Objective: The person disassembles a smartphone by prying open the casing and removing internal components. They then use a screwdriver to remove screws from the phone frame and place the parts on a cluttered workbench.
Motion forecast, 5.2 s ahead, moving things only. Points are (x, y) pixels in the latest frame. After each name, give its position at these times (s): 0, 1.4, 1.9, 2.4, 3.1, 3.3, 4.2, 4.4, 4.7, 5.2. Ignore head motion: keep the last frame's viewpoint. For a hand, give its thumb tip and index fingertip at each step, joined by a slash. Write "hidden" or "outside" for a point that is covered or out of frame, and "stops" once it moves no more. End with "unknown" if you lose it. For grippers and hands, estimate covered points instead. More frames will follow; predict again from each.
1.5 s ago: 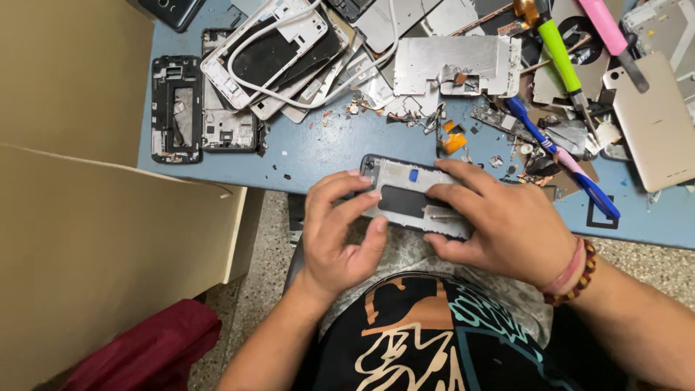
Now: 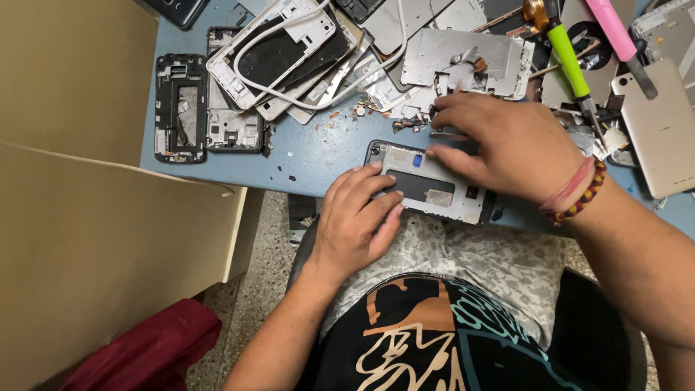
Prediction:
metal tweezers: (462, 136) hidden (466, 275) (480, 265) (471, 286) (466, 285) (444, 271) (443, 269) (444, 269) (475, 283)
left hand: (397, 210)/(398, 196) (395, 202)/(395, 189) (394, 200)/(393, 186) (395, 207)/(392, 189) (391, 194)/(388, 178) (389, 187)/(386, 173) (378, 162)/(378, 151) (379, 163)/(379, 152) (380, 163)/(380, 151) (395, 180)/(395, 167)
right hand: (432, 154)/(437, 125) (482, 301)/(464, 274) (456, 290)/(447, 267) (472, 283)/(464, 257) (471, 298)/(459, 275) (469, 294)/(456, 275) (443, 303)/(444, 289) (443, 303)/(444, 287) (442, 303)/(446, 288) (473, 294)/(460, 278)

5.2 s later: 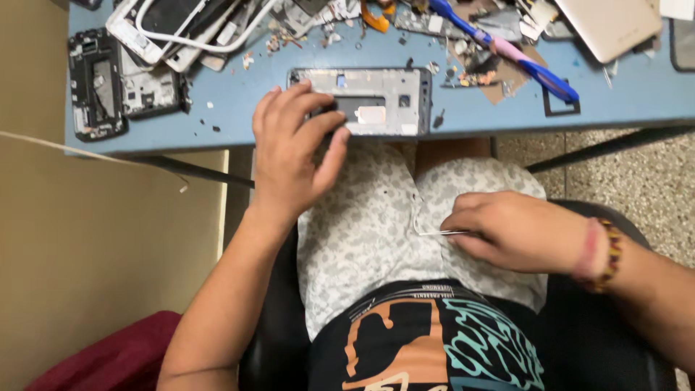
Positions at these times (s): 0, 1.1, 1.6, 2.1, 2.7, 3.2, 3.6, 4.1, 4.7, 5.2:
metal tweezers: (456, 232) (507, 147) (540, 139) (553, 105) (539, 12) (468, 3) (481, 16) stops
green-handled screwdriver: outside outside outside outside outside outside outside outside (521, 57) (478, 143)
left hand: (343, 133)/(338, 117) (372, 148)/(358, 112) (385, 162)/(366, 110) (389, 168)/(369, 115) (389, 168)/(370, 115) unknown
right hand: (457, 245)/(442, 233) (500, 178)/(491, 174) (511, 167)/(536, 157) (530, 144)/(534, 130) (530, 50)/(546, 28) (488, 43)/(497, 14) (504, 12)/outside outside (520, 79)/(532, 13) (483, 162)/(501, 122)

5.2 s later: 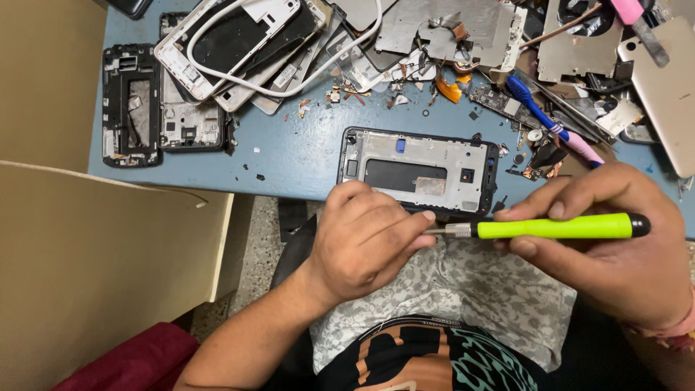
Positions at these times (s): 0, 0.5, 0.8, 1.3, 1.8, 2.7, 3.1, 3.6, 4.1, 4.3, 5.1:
green-handled screwdriver: (532, 228) (606, 199) (611, 190) (604, 193) (595, 198) (583, 203) (578, 202) (586, 204) (559, 210) (562, 208) (556, 210)
left hand: (435, 242)/(429, 218) (455, 240)/(443, 184) (443, 223)/(443, 189) unknown
right hand: (530, 241)/(557, 207) (598, 203)/(590, 184) (600, 197)/(597, 176) (568, 207)/(590, 145) (576, 213)/(617, 161) (567, 230)/(566, 194) (576, 231)/(567, 213) (574, 232)/(578, 223) (570, 245)/(574, 217) (570, 232)/(567, 211) (567, 234)/(565, 209)

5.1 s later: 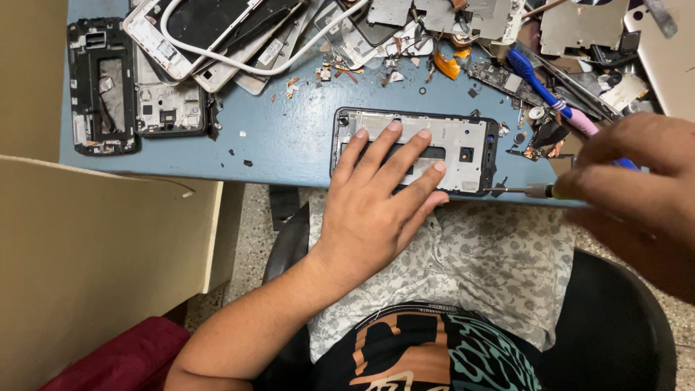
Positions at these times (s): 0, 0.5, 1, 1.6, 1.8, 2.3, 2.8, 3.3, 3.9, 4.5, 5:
green-handled screwdriver: (554, 191) (567, 194) (557, 195) (552, 226) (521, 224) (494, 237) (482, 259) stops
left hand: (442, 202)/(440, 169) (442, 203)/(438, 169) (443, 205)/(438, 163) (446, 235)/(440, 212) (444, 233)/(446, 204) (442, 249)/(440, 224) (438, 273)/(443, 251) (446, 278)/(452, 257) (447, 277)/(452, 254) (448, 276)/(453, 256) (448, 268)/(455, 248)
right hand: (564, 216)/(562, 191) (577, 212)/(574, 203) (568, 229)/(567, 205) (588, 251)/(610, 216) (558, 240)/(582, 212) (521, 256)/(507, 224) (476, 273)/(460, 242) (465, 271)/(463, 253) (466, 271)/(467, 254) (466, 274)/(462, 256) (465, 272)/(455, 242)

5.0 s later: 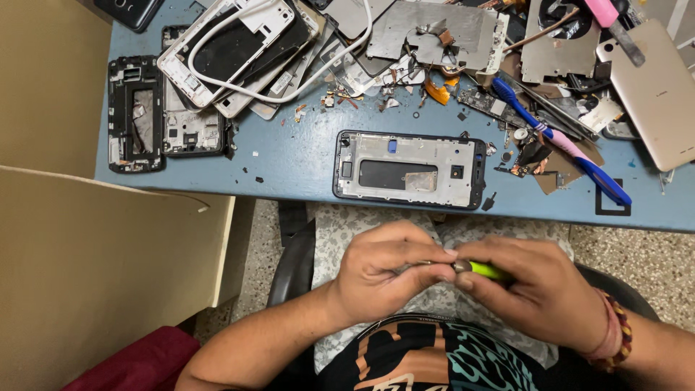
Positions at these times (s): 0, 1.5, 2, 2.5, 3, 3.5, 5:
green-handled screwdriver: (478, 268) (552, 222) (583, 185) (556, 188) (551, 201) (548, 189) (515, 201)
left hand: (446, 279)/(452, 260) (436, 250)/(440, 228) (428, 214)/(423, 187) stops
right hand: (464, 284)/(454, 255) (592, 231)/(602, 200) (590, 196)/(640, 120) (556, 203)/(592, 123) (547, 220)/(552, 169) (545, 207)/(549, 178) (538, 217)/(531, 194)

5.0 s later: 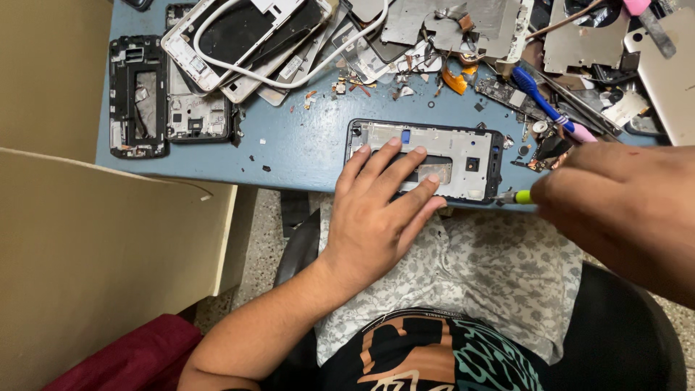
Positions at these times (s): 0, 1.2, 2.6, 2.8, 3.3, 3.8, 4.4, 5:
green-handled screwdriver: (526, 197) (538, 195) (522, 188) (548, 182) (599, 146) (591, 123) (592, 120) (585, 110)
right hand: (549, 214)/(543, 190) (568, 216)/(559, 206) (527, 215)/(531, 195) (536, 200)/(544, 180) (558, 147)/(568, 154) (558, 131)/(582, 119) (555, 129)/(577, 115) (552, 114)/(576, 104)

